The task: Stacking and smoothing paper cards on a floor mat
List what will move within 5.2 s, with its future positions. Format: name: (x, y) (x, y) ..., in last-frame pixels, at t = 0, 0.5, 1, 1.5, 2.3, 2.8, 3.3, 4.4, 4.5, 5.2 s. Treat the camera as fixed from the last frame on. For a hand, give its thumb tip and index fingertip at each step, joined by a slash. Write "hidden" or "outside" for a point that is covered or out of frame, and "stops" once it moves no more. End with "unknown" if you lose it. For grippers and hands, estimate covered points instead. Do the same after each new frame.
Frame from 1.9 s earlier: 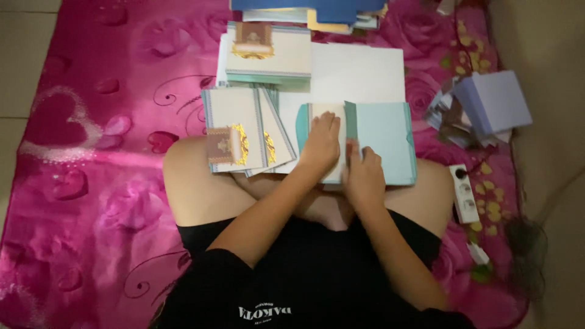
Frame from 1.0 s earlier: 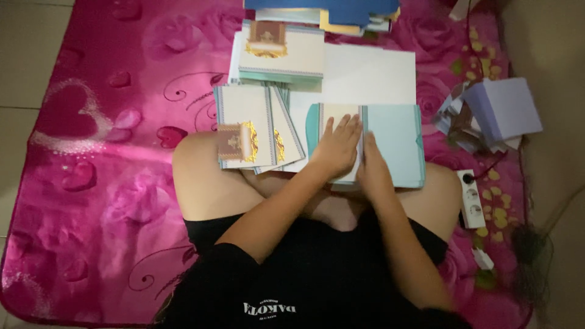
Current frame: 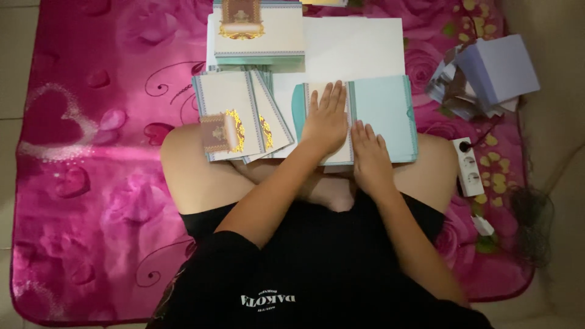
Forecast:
cream and teal folded card bundle: (329, 123) (329, 126) (331, 123) (319, 139) (229, 110) stops
cream and teal folded card bundle: hidden hidden hidden (371, 116) (359, 121) (357, 118) (346, 120) (343, 121) (340, 120) (339, 120)
left hand: (343, 116)/(344, 90) (352, 107)/(357, 83) (351, 119)/(356, 96) (333, 173)/(351, 145) (354, 130)/(370, 114) (349, 109)/(354, 93) (360, 111)/(365, 87) (362, 98)/(366, 77) (360, 107)/(365, 86) (355, 124)/(362, 100)
right hand: (358, 151)/(353, 126) (361, 154)/(360, 126) (362, 112)/(363, 88) (382, 118)/(399, 101) (414, 124)/(421, 121) (386, 125)/(377, 113) (369, 138)/(362, 114) (373, 154)/(371, 123) (371, 135)/(369, 104) (368, 121)/(369, 91)

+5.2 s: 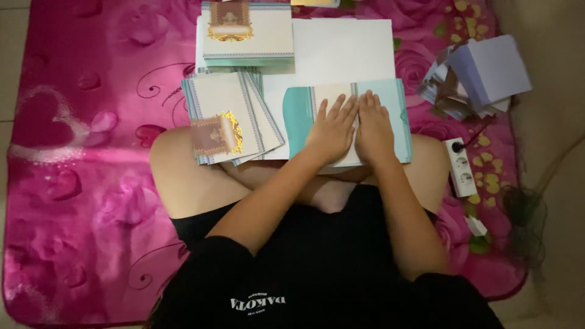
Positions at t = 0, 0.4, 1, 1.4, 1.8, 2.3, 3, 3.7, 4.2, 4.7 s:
cream and teal folded card bundle: (335, 125) (335, 129) (342, 128) (350, 116) (357, 112) (338, 123) (331, 127) (338, 119) (333, 123) (340, 124)
left hand: (352, 128)/(357, 105) (352, 116)/(360, 93) (342, 123)/(345, 97) (361, 124)/(384, 103) (326, 101)/(323, 92) (347, 119)/(355, 91) (348, 121)/(354, 98) (356, 117)/(358, 92) (344, 127)/(352, 106) (342, 124)/(355, 114)
right hand: (364, 125)/(363, 96) (364, 149)/(355, 122) (369, 171)/(367, 150) (373, 144)/(374, 144) (373, 137)/(393, 119) (351, 148)/(353, 135) (359, 130)/(358, 101) (360, 120)/(364, 92) (350, 128)/(360, 100) (373, 145)/(379, 119)

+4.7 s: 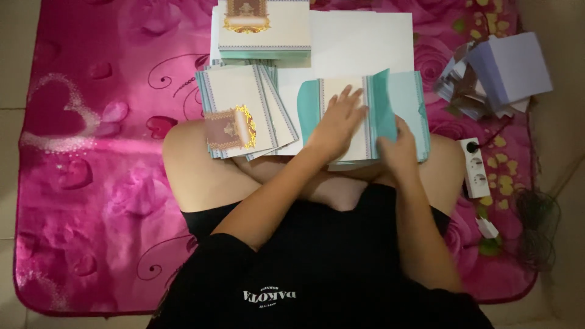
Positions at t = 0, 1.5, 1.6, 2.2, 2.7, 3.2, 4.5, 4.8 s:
cream and teal folded card bundle: (350, 118) (344, 117) (344, 116) (343, 115) (347, 120) (338, 127) (233, 104) (233, 104)
stack of unfolded light blue cards: (404, 114) (404, 114) (404, 114) (404, 114) (404, 114) (378, 115) (418, 108) (410, 102)
left hand: (352, 119)/(367, 109) (363, 100)/(363, 77) (363, 98)/(361, 69) (361, 101)/(362, 76) (374, 174)/(375, 143) (349, 164)/(359, 137) (333, 121)/(333, 104) (327, 112)/(327, 103)
right hand: (383, 142)/(390, 115) (369, 128)/(368, 106) (368, 148)/(370, 120) (370, 144)/(369, 116) (391, 96)/(398, 74) (411, 113)/(427, 107) (434, 136)/(441, 118) (426, 129)/(445, 122)

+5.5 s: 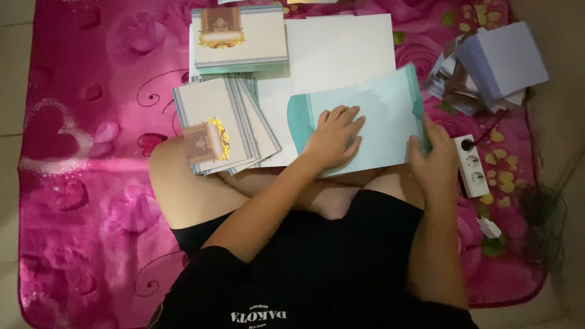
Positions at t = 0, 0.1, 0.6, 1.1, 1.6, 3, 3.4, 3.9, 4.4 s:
stack of unfolded light blue cards: (361, 124) (349, 125) (341, 122) (376, 120) (380, 122) stops
cream and teal folded card bundle: hidden hidden (343, 115) (337, 126) stops
left hand: (359, 138)/(363, 119) (363, 131)/(363, 120) (349, 119)/(339, 133) (331, 113)/(310, 74) (347, 124)/(351, 100) (343, 106)/(347, 83) (345, 105)/(349, 82) (349, 106)/(352, 85) (348, 106)/(353, 84)
right hand: (413, 139)/(423, 115) (397, 146)/(398, 117) (353, 155)/(343, 142) (356, 148)/(356, 122) (363, 124)/(357, 96) (365, 157)/(354, 130) (360, 111)/(356, 82) (362, 114)/(357, 88) (365, 134)/(362, 107)

